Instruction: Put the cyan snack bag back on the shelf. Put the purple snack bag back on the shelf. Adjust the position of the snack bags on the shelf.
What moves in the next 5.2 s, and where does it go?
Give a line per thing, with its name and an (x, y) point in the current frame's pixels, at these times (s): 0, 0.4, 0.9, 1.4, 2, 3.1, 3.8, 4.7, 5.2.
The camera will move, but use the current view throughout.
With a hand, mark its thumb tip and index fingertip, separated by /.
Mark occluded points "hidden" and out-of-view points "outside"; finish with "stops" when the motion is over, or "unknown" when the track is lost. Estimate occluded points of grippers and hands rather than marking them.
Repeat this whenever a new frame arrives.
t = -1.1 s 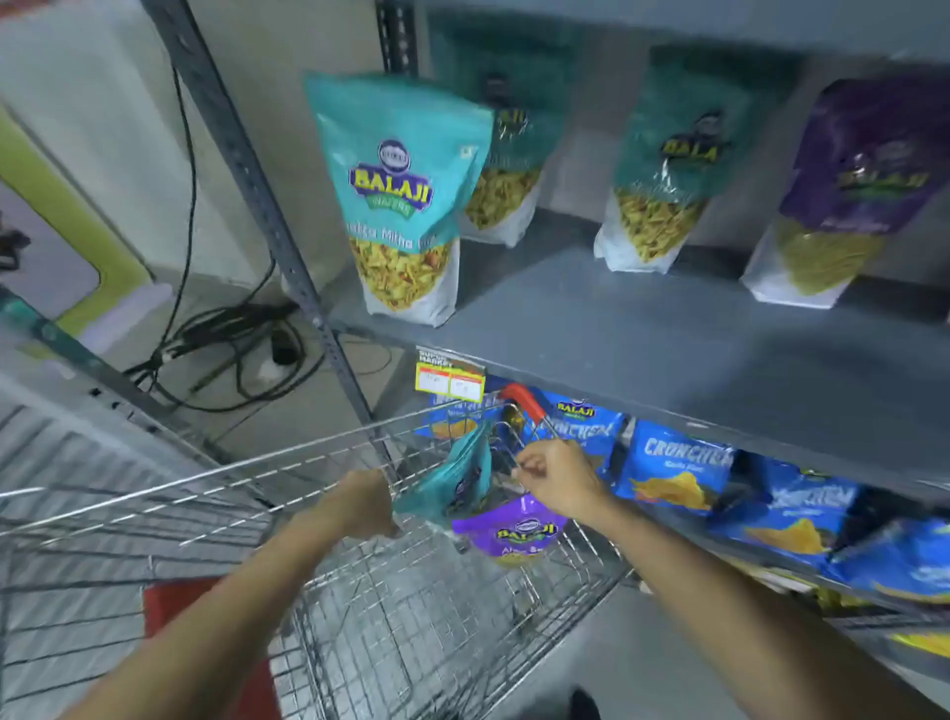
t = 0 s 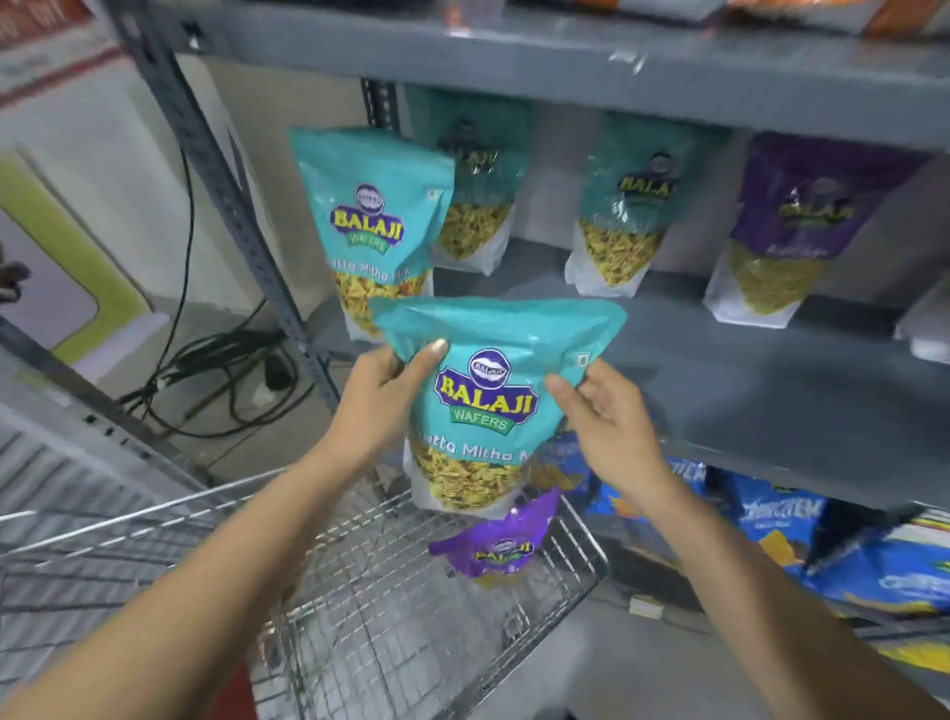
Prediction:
cyan Balaji Khatta Mitha snack bag: (484, 401) (595, 280) (580, 262) stops
purple Balaji Aloo Sev snack bag: (500, 546) (500, 546) (500, 546) (495, 543) (487, 540) (794, 317) (817, 308) (917, 334) (917, 334)
left hand: (438, 345)/(453, 346) (557, 216)/(562, 245) (551, 220)/(555, 229) (406, 549)/(420, 529) (464, 542)/(467, 522) (772, 303)/(761, 295) (761, 388)/(742, 342) (706, 410)/(694, 386) (550, 338)/(532, 300)
right hand: (548, 382)/(537, 364) (661, 260)/(658, 253) (628, 240)/(631, 260) (533, 535)/(521, 493) (506, 513)/(509, 510) (838, 289)/(846, 246) (785, 398)/(811, 352) (868, 428)/(921, 423) (569, 354)/(600, 312)

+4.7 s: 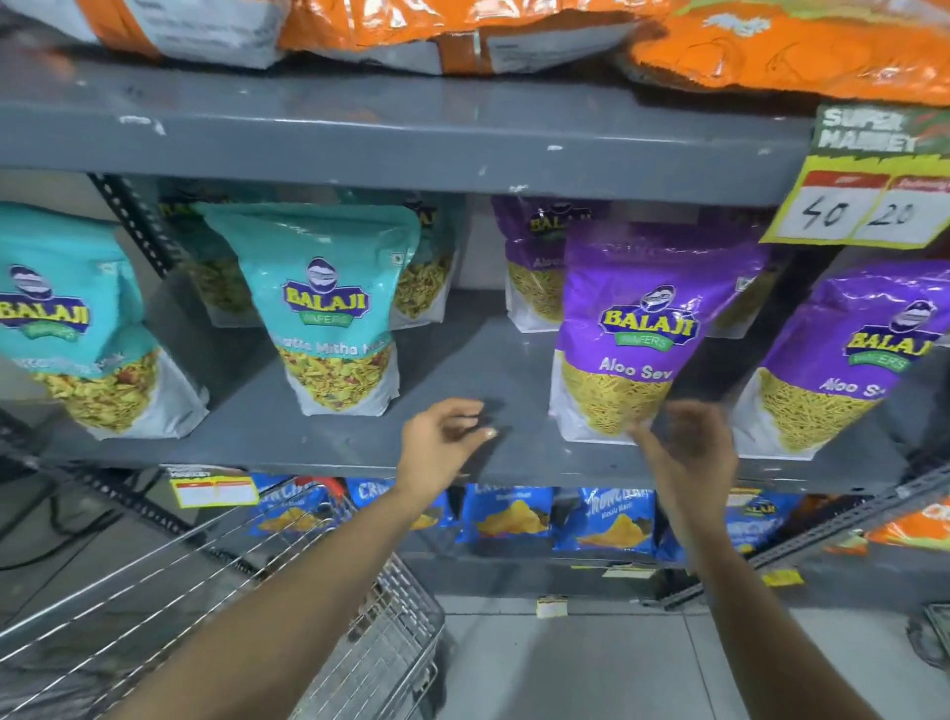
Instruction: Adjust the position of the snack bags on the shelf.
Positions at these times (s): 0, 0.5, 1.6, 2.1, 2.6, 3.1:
cyan Balaji Khatta Mitha snack bag: (327, 309) (330, 306) (343, 330) stops
purple Balaji Aloo Sev snack bag: (638, 333) (638, 333) (638, 333) (640, 330) (605, 338) (600, 339)
left hand: (493, 435)/(480, 412) (324, 392)/(306, 351) (323, 423)/(299, 408) (576, 441)/(543, 385) (569, 437)/(544, 413) (502, 441)/(477, 415)
right hand: (619, 427)/(659, 412) (343, 407)/(388, 350) (433, 426)/(457, 388) (626, 447)/(670, 388) (595, 450)/(618, 408) (605, 442)/(636, 411)

